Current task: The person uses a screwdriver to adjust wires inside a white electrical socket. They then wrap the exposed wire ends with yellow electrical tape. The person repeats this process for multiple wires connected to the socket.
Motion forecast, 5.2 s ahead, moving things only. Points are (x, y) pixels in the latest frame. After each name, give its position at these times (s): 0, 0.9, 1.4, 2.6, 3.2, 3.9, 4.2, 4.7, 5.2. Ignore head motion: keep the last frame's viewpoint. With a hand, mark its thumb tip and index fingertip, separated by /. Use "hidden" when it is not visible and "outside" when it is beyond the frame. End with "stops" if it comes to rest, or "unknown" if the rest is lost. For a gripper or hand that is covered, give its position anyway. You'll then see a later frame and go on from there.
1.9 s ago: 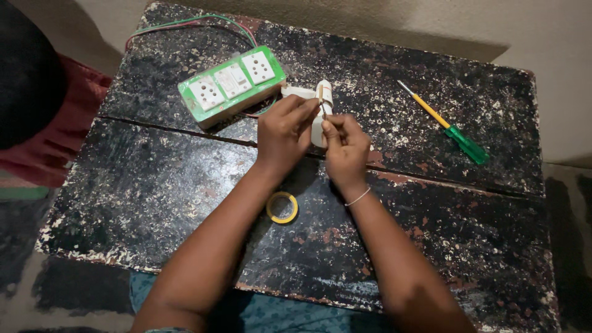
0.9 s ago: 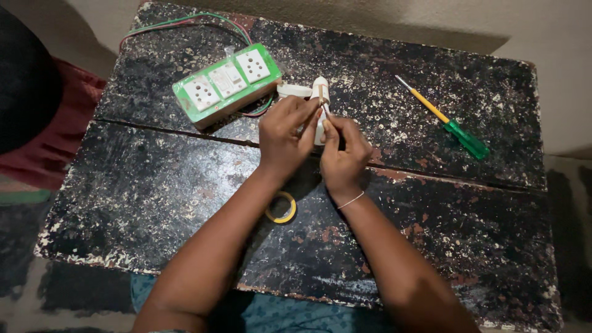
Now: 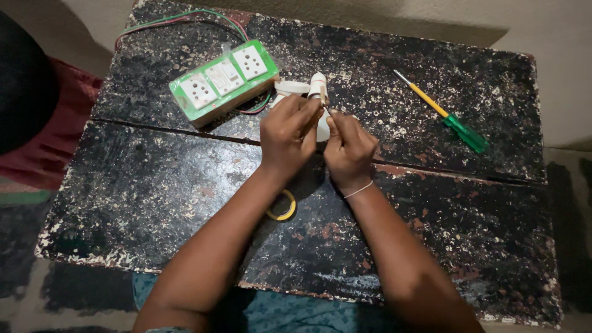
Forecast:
small green-handled screwdriver: (329, 114) (322, 113) (317, 113) (344, 134) (349, 134) (352, 130) (350, 130) hidden hidden
yellow socket piece with taped wires: (320, 109) (313, 119) (304, 109) (318, 121) (323, 122) (323, 129) stops
left hand: (315, 116)/(319, 100) (314, 109)/(321, 104) (308, 102)/(314, 92) (315, 107)/(315, 100) (320, 115)/(318, 108) (320, 113)/(319, 107) (323, 115)/(320, 109) stops
right hand: (332, 120)/(334, 118) (318, 117)/(321, 126) (318, 119)/(322, 120) (318, 121)/(324, 112) (327, 115)/(330, 109) stops

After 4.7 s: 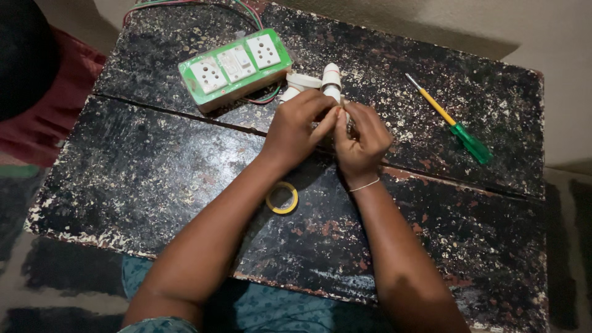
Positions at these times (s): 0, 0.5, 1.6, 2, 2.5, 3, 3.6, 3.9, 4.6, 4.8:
small green-handled screwdriver: hidden hidden hidden (367, 123) (357, 129) (354, 131) (357, 136) (357, 136) (347, 138) (341, 140)
yellow socket piece with taped wires: (335, 124) (334, 125) (329, 129) (331, 128) (334, 127) (328, 117) (336, 124) (338, 127) (305, 109) (307, 111)
left hand: (336, 112)/(334, 101) (335, 112)/(333, 100) (330, 117)/(331, 103) (334, 110)/(331, 100) (334, 111)/(332, 103) (326, 99)/(325, 94) (337, 120)/(347, 106) (342, 125)/(351, 110) (301, 78)/(312, 79) (302, 80)/(312, 79)
right hand: (340, 109)/(343, 102) (341, 108)/(341, 102) (340, 108)/(342, 103) (344, 106)/(341, 103) (346, 102)/(344, 103) (334, 110)/(336, 101) (345, 116)/(345, 108) (348, 117)/(349, 111) (322, 120)/(332, 107) (309, 126)/(322, 109)

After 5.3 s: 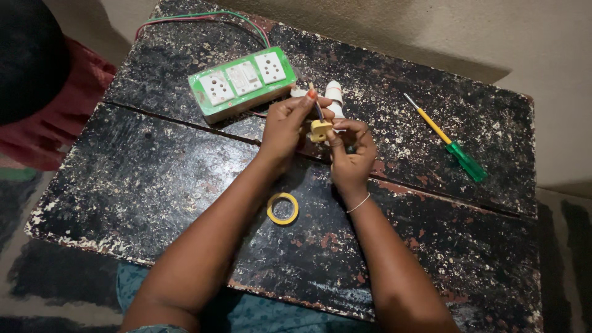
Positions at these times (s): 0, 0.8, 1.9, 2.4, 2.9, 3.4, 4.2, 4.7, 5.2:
small green-handled screwdriver: (352, 149) hidden (335, 118) (337, 118) (340, 121) (337, 122) stops
yellow socket piece with taped wires: (320, 126) (323, 125) (322, 120) (324, 120) (326, 122) (330, 114) (342, 129) (323, 124) (326, 116)
left hand: (311, 94)/(330, 103) (326, 111)/(331, 104) (326, 112)/(333, 104) (328, 117)/(334, 103) (325, 120)/(340, 108) (318, 126)/(336, 104) (333, 138)/(346, 119) (325, 112)/(332, 102) (330, 113)/(335, 100)
right hand: (329, 131)/(337, 128) (346, 128)/(352, 102) (334, 129)/(338, 115) (335, 130)/(340, 115) (343, 130)/(344, 121) (336, 129)/(339, 119) (342, 126)/(338, 130) (336, 127)/(335, 127) (335, 127)/(331, 132)

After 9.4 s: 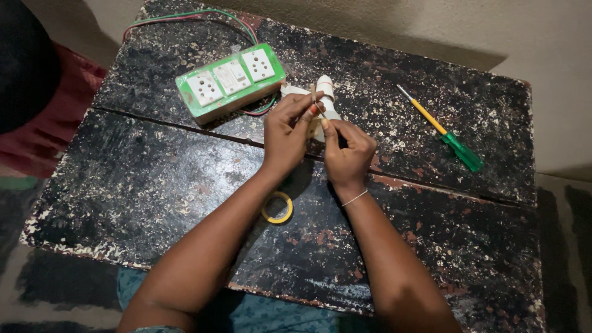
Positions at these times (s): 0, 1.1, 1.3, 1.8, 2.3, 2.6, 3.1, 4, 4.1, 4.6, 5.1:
yellow socket piece with taped wires: (314, 124) (316, 125) (316, 125) (320, 123) (321, 108) (320, 106) (312, 109) (317, 111) (313, 107) (309, 116) (312, 118)
left hand: (317, 108)/(321, 92) (318, 110)/(323, 95) (318, 110)/(323, 95) (321, 115)/(325, 104) (313, 123)/(326, 105) (311, 122)/(322, 102) (314, 110)/(325, 92) (317, 117)/(327, 100) (315, 109)/(325, 93) (311, 104)/(318, 92) (315, 104)/(319, 93)
right hand: (326, 121)/(327, 121) (327, 120)/(328, 120) (326, 120)/(326, 121) (330, 120)/(330, 121) (330, 122)/(322, 136) (330, 118)/(331, 123) (326, 125)/(326, 110) (323, 127)/(313, 131) (324, 122)/(321, 112) stops

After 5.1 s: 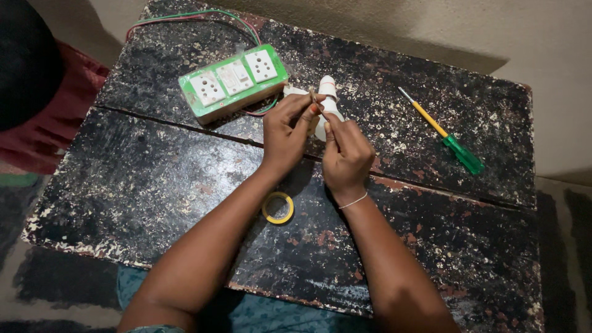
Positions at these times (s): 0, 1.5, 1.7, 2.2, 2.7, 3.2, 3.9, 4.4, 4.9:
yellow socket piece with taped wires: (314, 120) (317, 130) (318, 130) (320, 112) (312, 106) (315, 109) (318, 107) (311, 107) (305, 106)
left hand: (317, 106)/(321, 95) (314, 120)/(327, 108) (317, 120)/(329, 108) (321, 113)/(323, 98) (313, 108)/(323, 97) (312, 112)/(323, 101) (312, 122)/(321, 100) (311, 107)/(314, 92) (305, 102)/(309, 92)
right hand: (327, 124)/(326, 112) (337, 127)/(336, 118) (331, 124)/(332, 117) (329, 121)/(327, 113) (339, 128)/(329, 102) (325, 128)/(314, 131) (323, 126)/(316, 125) (323, 127)/(322, 111) (317, 130)/(314, 112)

